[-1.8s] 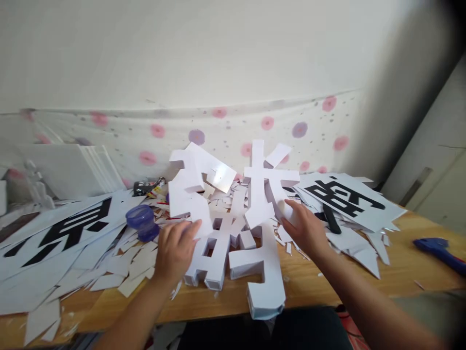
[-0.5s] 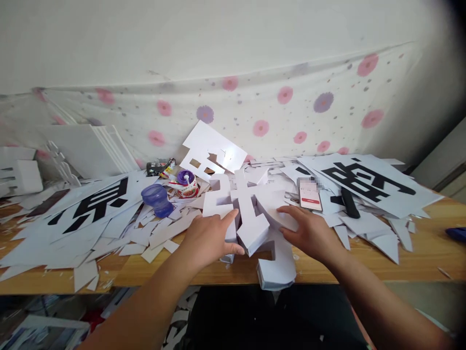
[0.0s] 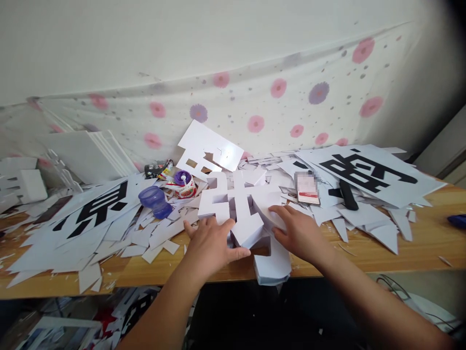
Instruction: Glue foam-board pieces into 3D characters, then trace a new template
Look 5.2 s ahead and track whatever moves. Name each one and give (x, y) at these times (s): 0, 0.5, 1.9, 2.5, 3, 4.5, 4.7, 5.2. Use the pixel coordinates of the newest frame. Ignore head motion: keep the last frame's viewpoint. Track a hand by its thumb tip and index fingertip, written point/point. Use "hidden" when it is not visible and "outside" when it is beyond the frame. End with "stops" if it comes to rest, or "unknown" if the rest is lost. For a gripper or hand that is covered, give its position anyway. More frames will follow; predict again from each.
white 3D foam character 张: (241, 205) (248, 204) (118, 162) (197, 150) (199, 150) (180, 151) (178, 151) (183, 147)
white 3D foam character 昀: (265, 253) (265, 253) (276, 168) (290, 146) (282, 148) (266, 114) (265, 114) (314, 120)
left hand: (247, 250)/(232, 230) (237, 239)/(228, 227) (165, 209)/(151, 207) (211, 185)/(203, 181) (213, 187)/(205, 182) (211, 185)/(204, 182) stops
right hand: (278, 228)/(271, 212) (273, 231)/(269, 206) (302, 180)/(288, 168) (315, 159)/(301, 153) (310, 158)/(294, 150) (308, 123)/(290, 116) (310, 123)/(291, 117) (348, 140)/(333, 128)

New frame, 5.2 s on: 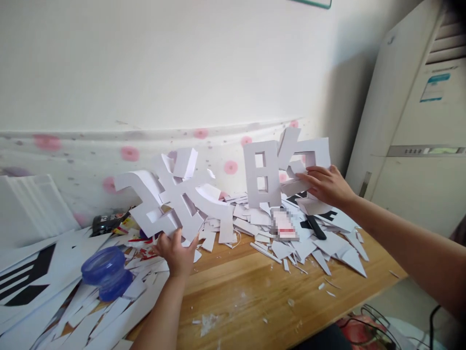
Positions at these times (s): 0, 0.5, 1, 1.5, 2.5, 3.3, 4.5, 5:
white 3D foam character 张: (172, 194) (245, 177) (242, 180) (251, 183) stops
white 3D foam character 昀: (284, 170) (319, 178) (307, 189) (236, 232) (238, 271) (262, 264) (262, 245) (271, 235)
left hand: (194, 231)/(183, 230) (241, 205)/(234, 199) (238, 207)/(230, 201) (209, 239)/(197, 222) (184, 270)/(174, 238) (263, 245)/(247, 235) (330, 258)/(311, 243) (238, 301)/(229, 292)
right hand: (308, 184)/(297, 176) (337, 192)/(330, 181) (326, 206)/(320, 193) (267, 246)/(254, 239) (278, 235)/(269, 201) (297, 302)/(284, 238) (312, 256)/(296, 205) (336, 225)/(333, 195)

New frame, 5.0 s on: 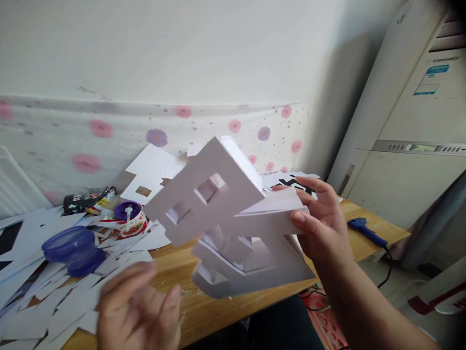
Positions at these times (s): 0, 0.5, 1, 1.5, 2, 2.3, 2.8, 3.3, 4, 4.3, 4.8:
white 3D foam character 昀: (227, 222) (203, 178) (195, 146) (174, 157) (142, 181) (160, 182) (174, 182) (179, 185) (177, 187) (171, 193) (152, 196)
left hand: (181, 285)/(167, 277) (232, 270)/(248, 238) (183, 234)/(189, 206) (199, 215)/(210, 200) (164, 221)/(173, 212) (170, 225)/(182, 216) (178, 228)/(184, 217) (183, 230)/(189, 221) (183, 230)/(193, 223) (184, 228)/(190, 224) (180, 225)/(170, 216)
right hand: (288, 213)/(295, 184) (265, 211)/(280, 195) (238, 208)/(252, 194) (207, 226)/(223, 209) (179, 256)/(176, 226) (186, 254)/(181, 226) (183, 256)/(185, 223) (188, 249)/(192, 217) (193, 244)/(188, 235) (194, 242)/(192, 244) (185, 265)/(182, 271)

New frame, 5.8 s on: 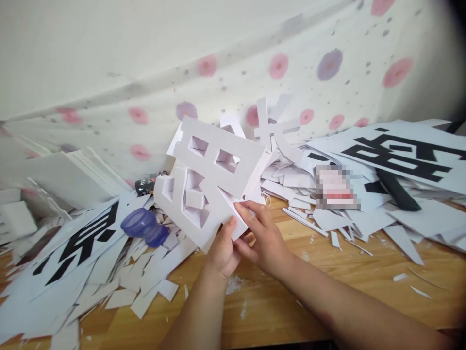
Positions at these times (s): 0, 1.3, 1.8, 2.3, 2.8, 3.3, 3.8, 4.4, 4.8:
white 3D foam character 昀: (208, 180) (200, 179) (236, 162) (222, 170) (219, 173) (221, 176) (220, 176) (227, 175) (223, 174)
right hand: (239, 234)/(234, 204) (241, 230)/(240, 202) (247, 219)/(248, 204) (245, 225)/(243, 211) (240, 220)/(240, 208) (263, 211)/(250, 202) (268, 210)/(251, 204) (291, 180)/(297, 169) (280, 189)/(269, 182)

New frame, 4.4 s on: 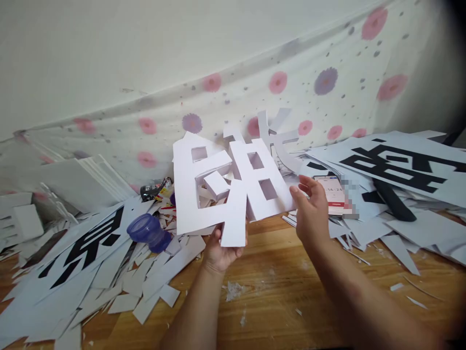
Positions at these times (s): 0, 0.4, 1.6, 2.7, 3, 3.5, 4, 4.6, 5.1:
white 3D foam character 昀: (229, 185) (225, 184) (225, 177) (236, 181) (236, 182) (235, 182) (236, 184) (240, 186) (242, 179)
right hand: (289, 190)/(294, 180) (278, 198)/(268, 192) (287, 187)/(281, 178) (251, 230)/(252, 200) (251, 230)/(252, 198) (253, 226)/(255, 199) (256, 219)/(254, 202) (247, 219)/(247, 205) (245, 222)/(249, 204)

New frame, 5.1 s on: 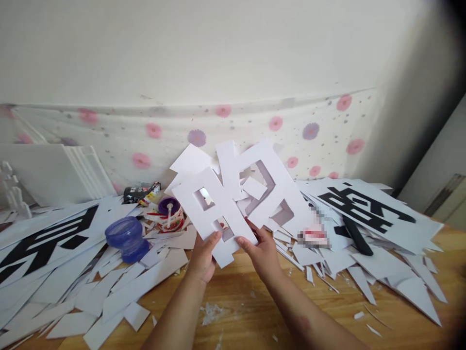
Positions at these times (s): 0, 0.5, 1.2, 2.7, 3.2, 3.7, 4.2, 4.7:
white 3D foam character 昀: (239, 196) (228, 194) (227, 194) (251, 262) (239, 282) (229, 281) (214, 269) (203, 219)
left hand: (220, 231)/(215, 221) (211, 225)/(211, 216) (206, 223)/(209, 218) (190, 286)/(191, 275) (167, 310)/(170, 283) (155, 318)/(163, 296) (145, 301)/(158, 297) (149, 281)/(175, 274)
right hand: (237, 237)/(242, 220) (244, 230)/(241, 220) (260, 237)/(250, 222) (347, 282)/(321, 237) (275, 207)/(280, 191) (307, 184)/(298, 187) (314, 218)/(297, 204) (316, 298)/(300, 284)

